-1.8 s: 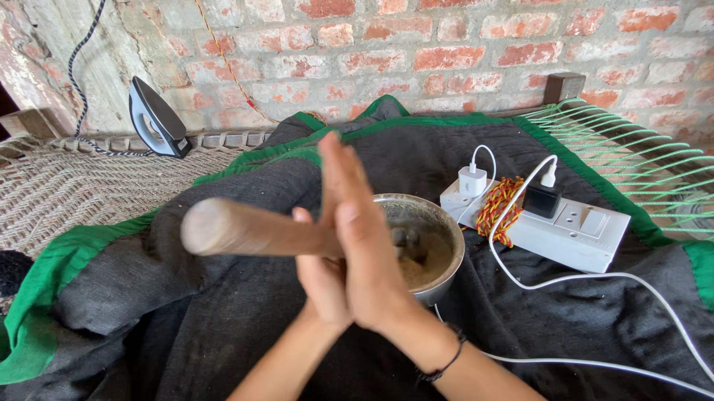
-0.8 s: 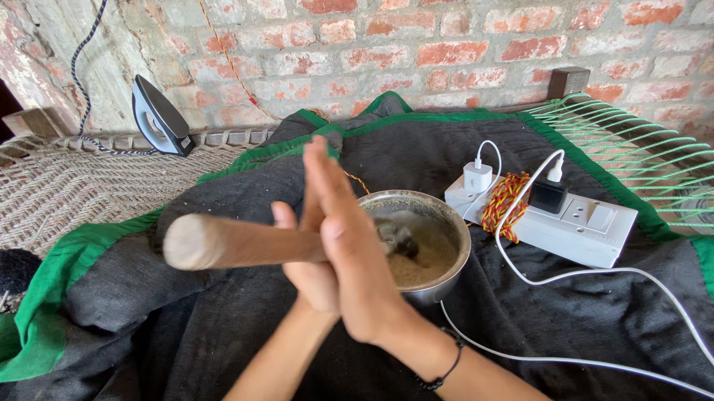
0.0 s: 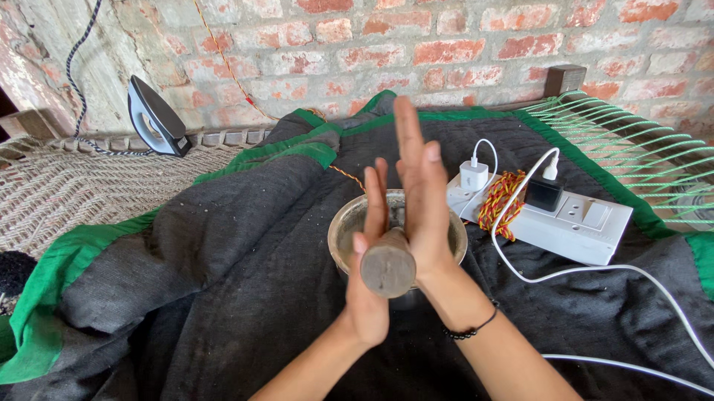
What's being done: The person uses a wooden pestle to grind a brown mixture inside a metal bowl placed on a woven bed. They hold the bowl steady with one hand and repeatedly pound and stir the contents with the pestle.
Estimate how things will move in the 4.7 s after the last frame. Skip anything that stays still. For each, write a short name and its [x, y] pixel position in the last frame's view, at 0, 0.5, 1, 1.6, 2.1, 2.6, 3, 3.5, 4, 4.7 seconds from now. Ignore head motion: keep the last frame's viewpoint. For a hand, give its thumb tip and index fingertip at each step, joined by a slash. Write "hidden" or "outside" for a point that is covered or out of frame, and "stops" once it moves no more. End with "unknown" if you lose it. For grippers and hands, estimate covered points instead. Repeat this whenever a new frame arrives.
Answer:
long wooden pestle with star-shaped head: [393, 250] [382, 255] [370, 261] [363, 260] [365, 259] [362, 257] [366, 256] [354, 261] [341, 260] [360, 250]
left hand: [348, 235]/[363, 176] [337, 232]/[352, 173] [327, 238]/[342, 172] [333, 230]/[354, 171] [341, 227]/[369, 179] [338, 232]/[364, 176] [336, 230]/[361, 176] [325, 233]/[348, 167] [308, 216]/[343, 163] [335, 226]/[366, 181]
right hand: [420, 152]/[390, 106] [410, 159]/[380, 101] [396, 163]/[370, 110] [390, 175]/[368, 124] [404, 162]/[378, 118] [405, 158]/[381, 111] [398, 165]/[373, 115] [383, 181]/[363, 132] [367, 187]/[342, 131] [386, 156]/[361, 109]

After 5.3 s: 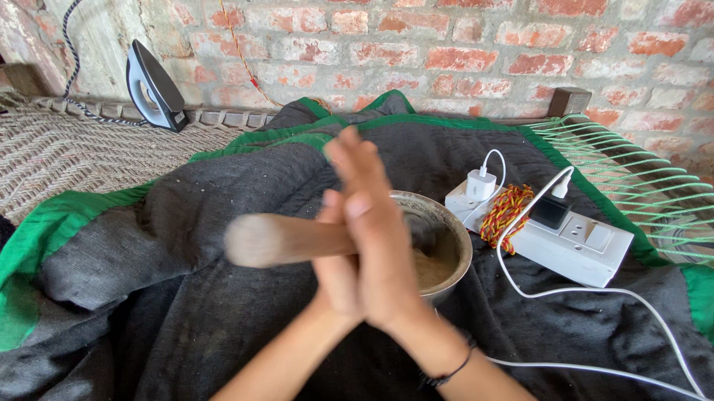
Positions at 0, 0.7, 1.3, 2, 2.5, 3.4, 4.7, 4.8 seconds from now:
long wooden pestle with star-shaped head: [330, 239] [305, 246] [398, 254] [324, 249] [336, 247] [346, 262] [366, 276] [324, 272]
left hand: [329, 196]/[368, 161] [297, 189]/[345, 150] [345, 212]/[375, 164] [311, 188]/[370, 158] [323, 200]/[364, 151] [346, 209]/[376, 164] [358, 218]/[382, 173] [324, 208]/[355, 160]
right hand: [373, 194]/[347, 141] [347, 216]/[322, 165] [382, 192]/[383, 123] [362, 200]/[357, 144] [370, 195]/[357, 142] [376, 195]/[362, 140] [384, 203]/[345, 156] [346, 228]/[322, 178]

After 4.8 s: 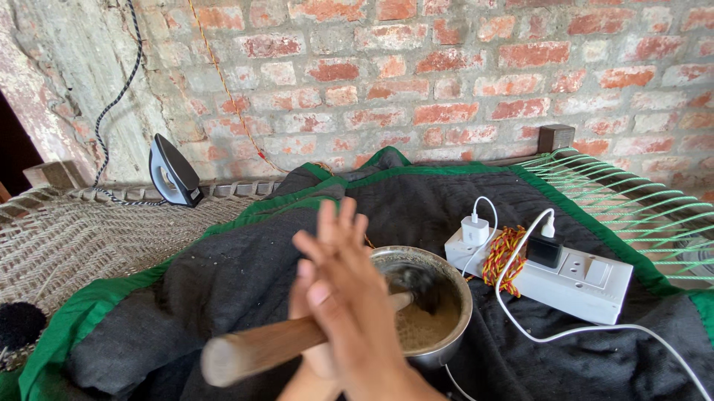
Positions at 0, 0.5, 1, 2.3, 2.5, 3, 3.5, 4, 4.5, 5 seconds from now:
long wooden pestle with star-shaped head: [315, 330] [292, 333] [308, 327] [333, 329] [334, 334] [348, 337] [353, 331] [347, 324] [377, 316] [318, 298]
left hand: [311, 269]/[340, 220] [298, 269]/[321, 212] [294, 259]/[339, 204] [317, 271]/[359, 225] [305, 276]/[343, 216] [314, 278]/[356, 233] [320, 279]/[358, 231] [321, 277]/[355, 228] [358, 283]/[345, 219] [302, 263]/[328, 210]
right hand: [325, 289]/[308, 242] [305, 282]/[285, 241] [325, 291]/[308, 243] [348, 257]/[332, 207] [347, 269]/[324, 217] [365, 257]/[345, 200] [365, 252]/[343, 202] [354, 250]/[340, 195] [384, 243]/[360, 190] [348, 269]/[323, 219]

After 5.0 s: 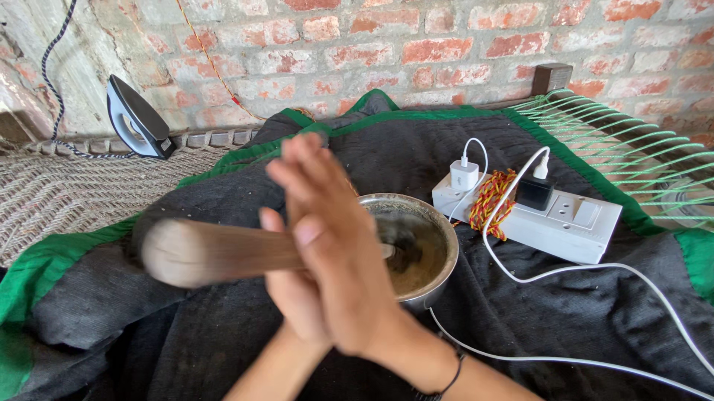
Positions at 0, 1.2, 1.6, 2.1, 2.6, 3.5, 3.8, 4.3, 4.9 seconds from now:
long wooden pestle with star-shaped head: [290, 252] [360, 250] [295, 260] [289, 258] [271, 248] [263, 234] [330, 229] [309, 251] [411, 140]
left hand: [271, 215]/[303, 157] [326, 244]/[348, 180] [271, 217]/[336, 166] [265, 224]/[311, 159] [260, 218]/[294, 157] [240, 205]/[300, 145] [281, 218]/[313, 151] [287, 226]/[266, 138] [346, 293]/[303, 220]
right hand: [322, 218]/[294, 163] [356, 186]/[341, 115] [323, 232]/[294, 163] [330, 221]/[295, 164] [305, 230]/[287, 169] [306, 226]/[280, 174] [359, 188]/[320, 131] [317, 276]/[293, 204] [390, 165]/[390, 143]

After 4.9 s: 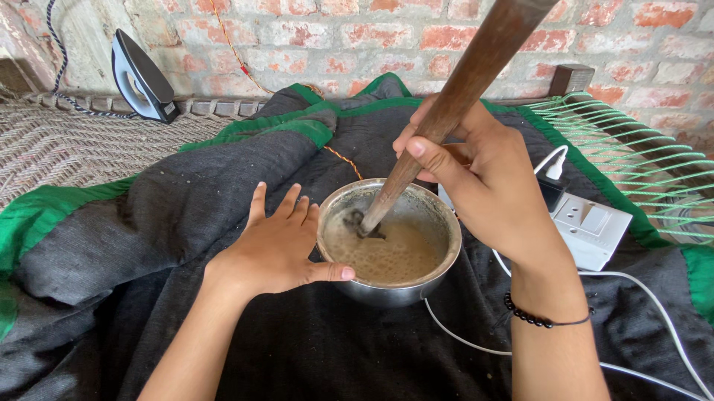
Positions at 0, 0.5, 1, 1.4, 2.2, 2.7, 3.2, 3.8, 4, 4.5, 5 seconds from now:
long wooden pestle with star-shaped head: [437, 120] [436, 118] [442, 115] [438, 122] [433, 116] [483, 158] [490, 149] [506, 138] [475, 155] [505, 141] [520, 133]
right hand: [412, 146]/[414, 122] [415, 136]/[417, 113] [420, 135]/[419, 116] [414, 138]/[415, 114] [406, 126]/[413, 111] [450, 118]/[456, 172] [451, 116]/[472, 164] [450, 119]/[476, 168] [429, 126]/[460, 175] [447, 123]/[476, 172] [460, 117]/[487, 166]

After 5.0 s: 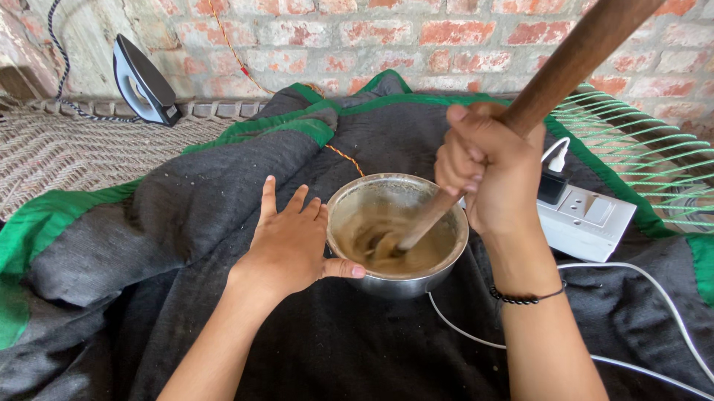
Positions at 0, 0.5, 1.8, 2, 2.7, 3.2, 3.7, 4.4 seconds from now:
long wooden pestle with star-shaped head: [509, 129] [503, 131] [496, 147] [511, 150] [553, 155] [541, 156] [525, 153] [525, 163]
left hand: [360, 282]/[317, 204] [360, 279]/[316, 204] [365, 281]/[320, 208] [366, 280]/[320, 211] [367, 281]/[318, 215] [368, 281]/[319, 216] [369, 281]/[321, 215] [369, 281]/[317, 220]
right hand: [450, 116]/[478, 162] [452, 115]/[476, 160] [472, 118]/[480, 167] [498, 113]/[490, 163] [548, 102]/[538, 159] [532, 103]/[521, 158] [501, 116]/[503, 163] [500, 117]/[501, 166]

